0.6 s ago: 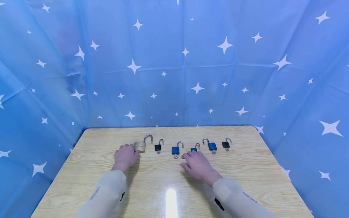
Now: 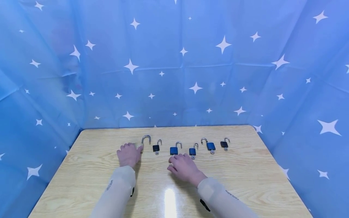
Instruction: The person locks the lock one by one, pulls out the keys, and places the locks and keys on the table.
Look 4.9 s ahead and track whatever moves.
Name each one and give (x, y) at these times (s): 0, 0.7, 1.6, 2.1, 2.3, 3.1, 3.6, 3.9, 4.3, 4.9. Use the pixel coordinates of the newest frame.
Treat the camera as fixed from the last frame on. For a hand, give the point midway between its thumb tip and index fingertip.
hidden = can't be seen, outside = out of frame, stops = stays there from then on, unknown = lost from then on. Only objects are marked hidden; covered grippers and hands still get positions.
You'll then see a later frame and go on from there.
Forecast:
large brass padlock: (140, 147) (140, 149) (144, 147) (160, 153) (170, 159) (178, 165) (182, 168) stops
silver key of the brass padlock: hidden hidden (144, 156) (159, 163) (168, 168) (177, 175) (181, 178) (182, 178) stops
left hand: (140, 148) (142, 151) (146, 147) (164, 153) (172, 158) (182, 164) (186, 167) (186, 169) (189, 168) (189, 168)
right hand: (173, 165) (172, 167) (173, 164) (187, 158) (192, 152) (192, 148) (186, 150) stops

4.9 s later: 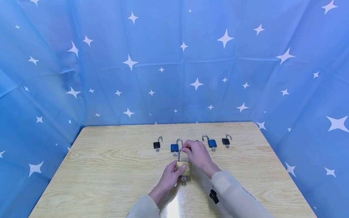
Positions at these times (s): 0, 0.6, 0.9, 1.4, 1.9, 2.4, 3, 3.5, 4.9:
large brass padlock: (184, 168) (184, 166) (184, 166) (184, 166) (184, 166) (181, 165) (180, 165) (179, 165) (174, 157)
silver key of the brass padlock: (184, 179) (184, 177) (184, 177) (184, 177) (184, 177) (182, 176) (180, 175) (179, 176) (174, 166)
left hand: (189, 166) (190, 164) (190, 163) (190, 165) (190, 163) (189, 163) (187, 161) (187, 162) (178, 153)
right hand: (186, 149) (186, 148) (187, 147) (187, 148) (186, 149) (185, 149) (184, 150) (184, 150) (179, 167)

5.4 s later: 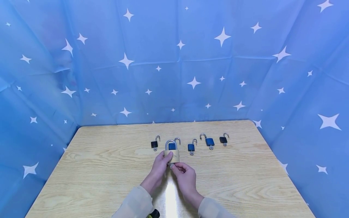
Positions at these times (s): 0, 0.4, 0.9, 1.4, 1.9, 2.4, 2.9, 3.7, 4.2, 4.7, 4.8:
large brass padlock: (172, 156) (173, 156) (172, 157) (171, 157) (170, 157) (167, 158) (157, 161) (144, 166) (141, 166) stops
silver key of the brass padlock: (172, 166) (173, 166) (172, 168) (171, 169) (170, 172) (166, 178) (159, 180) (146, 182) (141, 183) (138, 184) (138, 184)
left hand: (177, 153) (177, 153) (177, 154) (176, 153) (175, 153) (172, 154) (162, 158) (150, 163) (145, 163) (142, 164) (141, 164)
right hand: (177, 165) (177, 165) (176, 167) (175, 170) (174, 174) (170, 181) (163, 185) (151, 187) (147, 187) (143, 188) (143, 188)

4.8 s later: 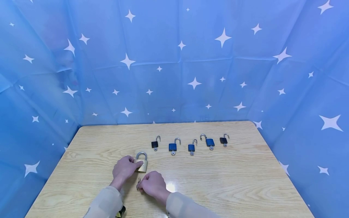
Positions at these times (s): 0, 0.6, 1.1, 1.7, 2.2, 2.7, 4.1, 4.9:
small black padlock: (155, 144) (155, 144) (155, 144) (155, 144) (155, 144) (156, 143) (157, 143) (170, 159)
small silver key of the black padlock: (155, 150) (155, 150) (155, 150) (155, 150) (155, 150) hidden hidden (171, 165)
left hand: (142, 164) (140, 160) (140, 158) (147, 151) (156, 147) (159, 147) (160, 144) (175, 158)
right hand: (143, 188) (144, 186) (144, 186) (159, 179) (185, 167) (197, 165) (198, 165) (191, 160)

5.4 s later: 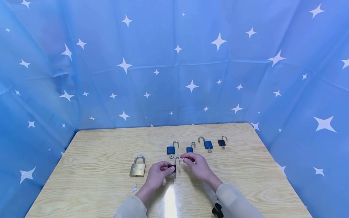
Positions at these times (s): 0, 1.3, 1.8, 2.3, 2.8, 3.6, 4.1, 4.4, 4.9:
small black padlock: (172, 168) (175, 171) (175, 171) (175, 171) (176, 171) (175, 172) (170, 168) (168, 167) (164, 167)
small silver key of the black padlock: (172, 175) (176, 179) (175, 179) (175, 179) (176, 179) (175, 180) (170, 176) (168, 174) (164, 173)
left hand: (178, 167) (182, 171) (181, 170) (181, 170) (182, 171) (181, 172) (175, 168) (173, 167) (170, 166)
right hand: (186, 159) (179, 159) (179, 159) (179, 162) (179, 164) (182, 162) (180, 172) (174, 176) (169, 174)

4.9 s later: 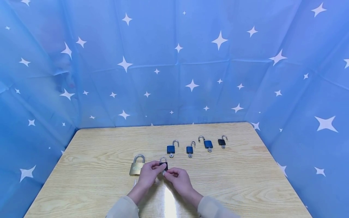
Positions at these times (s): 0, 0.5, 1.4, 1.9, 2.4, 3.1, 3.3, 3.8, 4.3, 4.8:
small black padlock: (164, 166) (163, 166) (163, 165) (162, 165) (161, 165) (160, 165) (160, 165) (157, 168) (154, 172) (154, 172)
small silver key of the black padlock: (164, 173) (163, 173) (163, 172) (162, 173) (161, 176) (161, 177) (161, 177) (159, 181) stops
left hand: (170, 165) (168, 165) (167, 164) (167, 164) (166, 163) (165, 164) (164, 164) (161, 168) (158, 172) (155, 172)
right hand: (168, 173) (167, 173) (166, 174) (166, 177) (165, 182) (166, 183) (165, 183) (164, 188) stops

